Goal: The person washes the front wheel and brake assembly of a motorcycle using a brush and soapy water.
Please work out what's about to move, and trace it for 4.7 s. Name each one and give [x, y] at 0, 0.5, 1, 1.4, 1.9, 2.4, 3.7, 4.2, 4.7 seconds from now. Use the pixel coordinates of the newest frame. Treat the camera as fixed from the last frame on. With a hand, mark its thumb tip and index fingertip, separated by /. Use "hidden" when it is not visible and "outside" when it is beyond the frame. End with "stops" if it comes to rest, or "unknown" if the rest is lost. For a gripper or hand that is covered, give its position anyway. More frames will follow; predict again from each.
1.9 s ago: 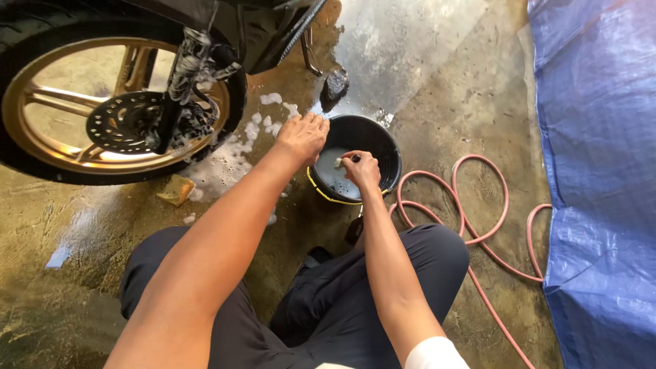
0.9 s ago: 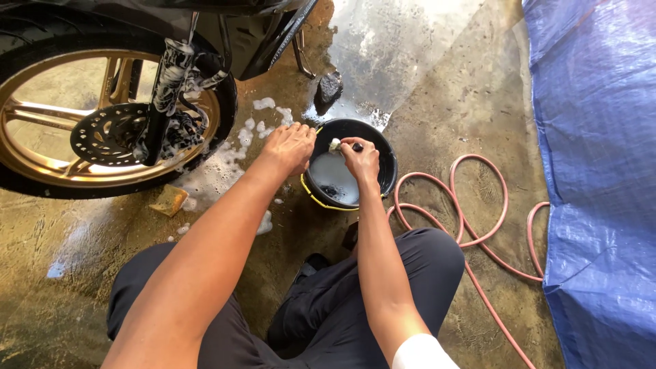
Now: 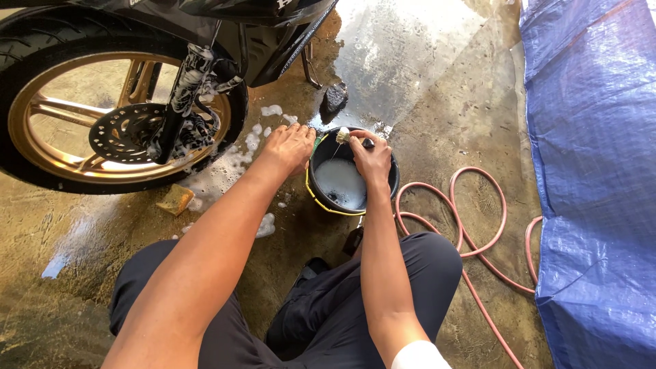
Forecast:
paintbrush with black handle: [354, 139] [352, 140] [341, 119] [286, 99] [243, 98] [233, 115] [225, 124] [235, 117] [226, 117]
left hand: [304, 158]/[309, 129] [298, 151]/[308, 126] [292, 157]/[295, 129] [222, 148]/[233, 116] [175, 151]/[178, 113] [140, 168]/[132, 123] [127, 164]/[129, 123] [131, 165]/[128, 126] [131, 168]/[127, 126]
right hand: [353, 138]/[352, 135] [351, 138]/[350, 134] [339, 118]/[338, 113] [285, 101]/[283, 92] [245, 105]/[240, 92] [229, 128]/[224, 121] [227, 131]/[220, 124] [234, 125]/[231, 115] [224, 130]/[217, 123]

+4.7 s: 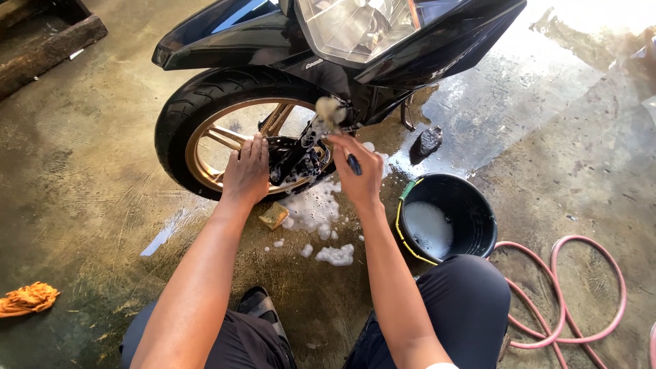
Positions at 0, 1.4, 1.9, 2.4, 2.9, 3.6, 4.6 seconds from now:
paintbrush with black handle: [340, 136] [368, 134] [344, 139] [348, 142] [346, 138] [340, 144] [341, 141]
right hand: [337, 147]/[333, 141] [364, 142]/[361, 131] [344, 151]/[338, 141] [347, 147]/[343, 142] [342, 149]/[336, 142] stops

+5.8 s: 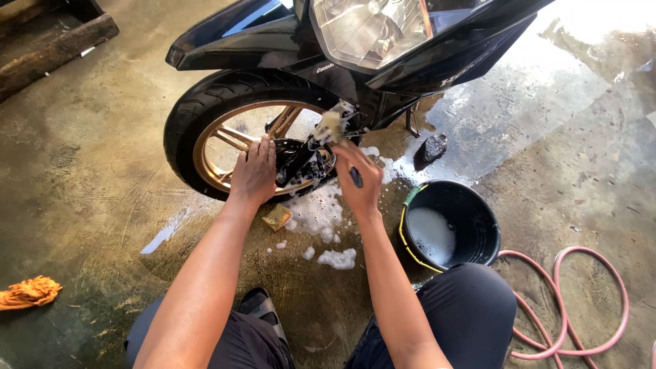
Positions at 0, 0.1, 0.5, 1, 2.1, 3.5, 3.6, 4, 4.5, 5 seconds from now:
paintbrush with black handle: [342, 150] [338, 154] [346, 146] [333, 158] [327, 161] stops
right hand: [341, 155]/[337, 150] [338, 160]/[333, 154] [343, 157]/[338, 145] [333, 167]/[329, 157] [327, 171]/[322, 164] [323, 173]/[320, 164] [323, 170]/[319, 160] [324, 170]/[322, 160] [322, 170]/[318, 164] [326, 173]/[323, 167]

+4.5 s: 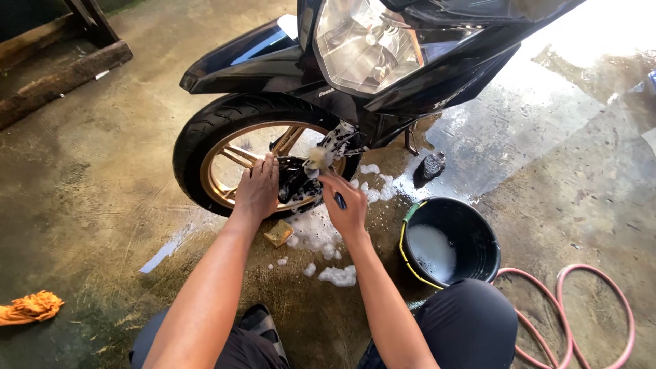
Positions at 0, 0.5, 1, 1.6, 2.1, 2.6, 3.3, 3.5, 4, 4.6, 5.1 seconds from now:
paintbrush with black handle: [329, 178] [330, 178] [332, 176] [355, 170] [350, 172] [338, 182] [333, 186] [335, 183] [331, 189] [319, 191] [317, 192]
left hand: [273, 191]/[274, 157] [270, 190]/[274, 157] [269, 189]/[274, 157] [268, 188]/[273, 156] [271, 192]/[271, 155] [269, 189]/[273, 156] [270, 184]/[273, 156] [269, 185]/[272, 155] [273, 191]/[273, 155] [272, 181]/[275, 155] [272, 178]/[273, 158]
right hand: [325, 185]/[321, 178] [329, 187]/[326, 181] [331, 185]/[328, 178] [354, 172]/[353, 164] [347, 174]/[345, 166] [335, 184]/[331, 177] [330, 187]/[326, 181] [332, 186]/[329, 178] [326, 189]/[322, 184] [318, 195]/[315, 187] [316, 199]/[312, 191]

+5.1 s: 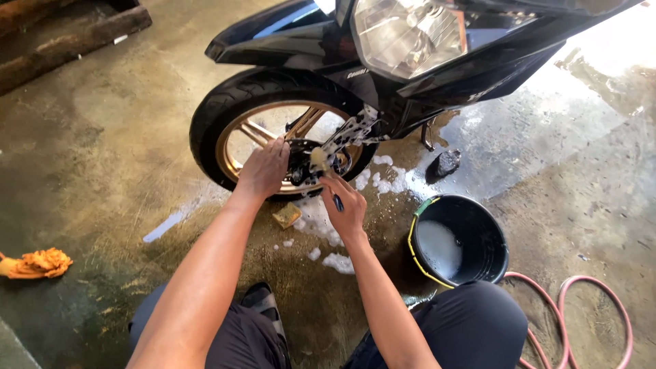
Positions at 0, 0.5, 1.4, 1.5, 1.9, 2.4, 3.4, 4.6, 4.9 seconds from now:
paintbrush with black handle: [328, 179] [315, 188] [316, 186] [317, 187] [321, 183] [319, 192] [318, 184] stops
left hand: [281, 161]/[284, 141] [272, 163]/[282, 140] stops
right hand: [326, 187]/[323, 178] [315, 194]/[310, 185] [314, 193]/[311, 187] [317, 189]/[313, 181] [324, 186]/[318, 177] [317, 192]/[315, 185] [319, 186]/[315, 178] [315, 188]/[313, 177] [312, 192]/[309, 191]

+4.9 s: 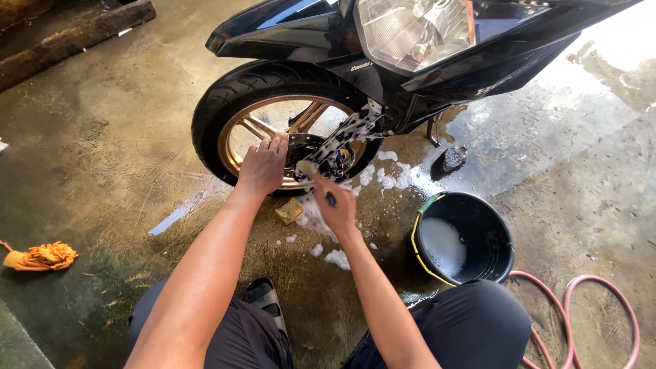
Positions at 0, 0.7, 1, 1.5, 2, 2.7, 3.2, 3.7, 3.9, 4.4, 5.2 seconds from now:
paintbrush with black handle: [319, 183] [314, 184] [314, 182] [314, 183] [322, 181] [329, 179] [332, 177] [320, 186] [318, 189] [313, 201] [316, 197]
right hand: [316, 187]/[313, 187] [312, 190]/[310, 181] [314, 188]/[311, 183] [314, 188]/[313, 181] [321, 184]/[319, 177] [326, 182]/[325, 174] [328, 180]/[325, 173] [321, 190]/[317, 182] [317, 193]/[313, 185] [310, 204]/[306, 197] [313, 199]/[308, 190]

